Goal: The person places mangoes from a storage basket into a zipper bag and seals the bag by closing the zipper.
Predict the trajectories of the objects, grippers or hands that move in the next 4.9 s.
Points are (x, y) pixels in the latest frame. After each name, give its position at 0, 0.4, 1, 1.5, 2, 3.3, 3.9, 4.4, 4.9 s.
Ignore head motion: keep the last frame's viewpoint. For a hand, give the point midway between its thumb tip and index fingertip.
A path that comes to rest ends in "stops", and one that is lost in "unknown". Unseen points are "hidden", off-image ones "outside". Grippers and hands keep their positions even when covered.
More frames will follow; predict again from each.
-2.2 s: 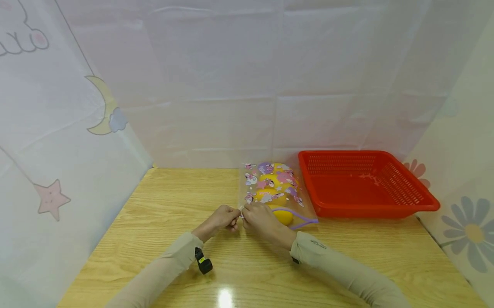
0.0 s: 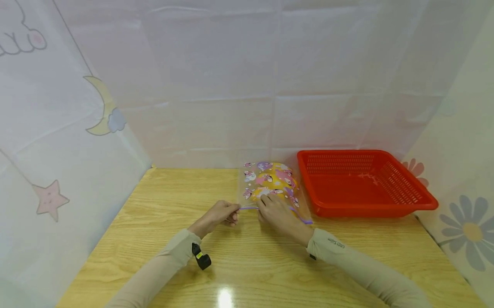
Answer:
left hand: (244, 213) (243, 211) (239, 210) (239, 211) (239, 211) (245, 207) (241, 202) (234, 200) (232, 201)
right hand: (265, 209) (266, 212) (275, 212) (281, 211) (286, 210) (289, 205) (296, 206) (302, 204) (313, 205)

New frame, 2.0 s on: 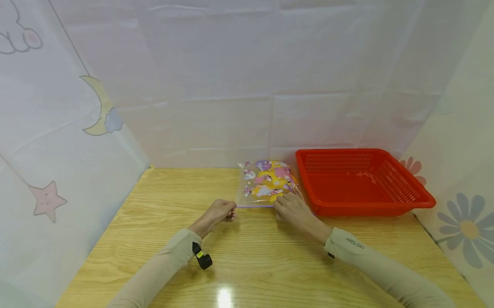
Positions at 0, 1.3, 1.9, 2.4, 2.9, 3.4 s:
left hand: (238, 211) (244, 206) (240, 202) (233, 199) (231, 201) unknown
right hand: (285, 209) (288, 205) (295, 206) (301, 203) (311, 205) unknown

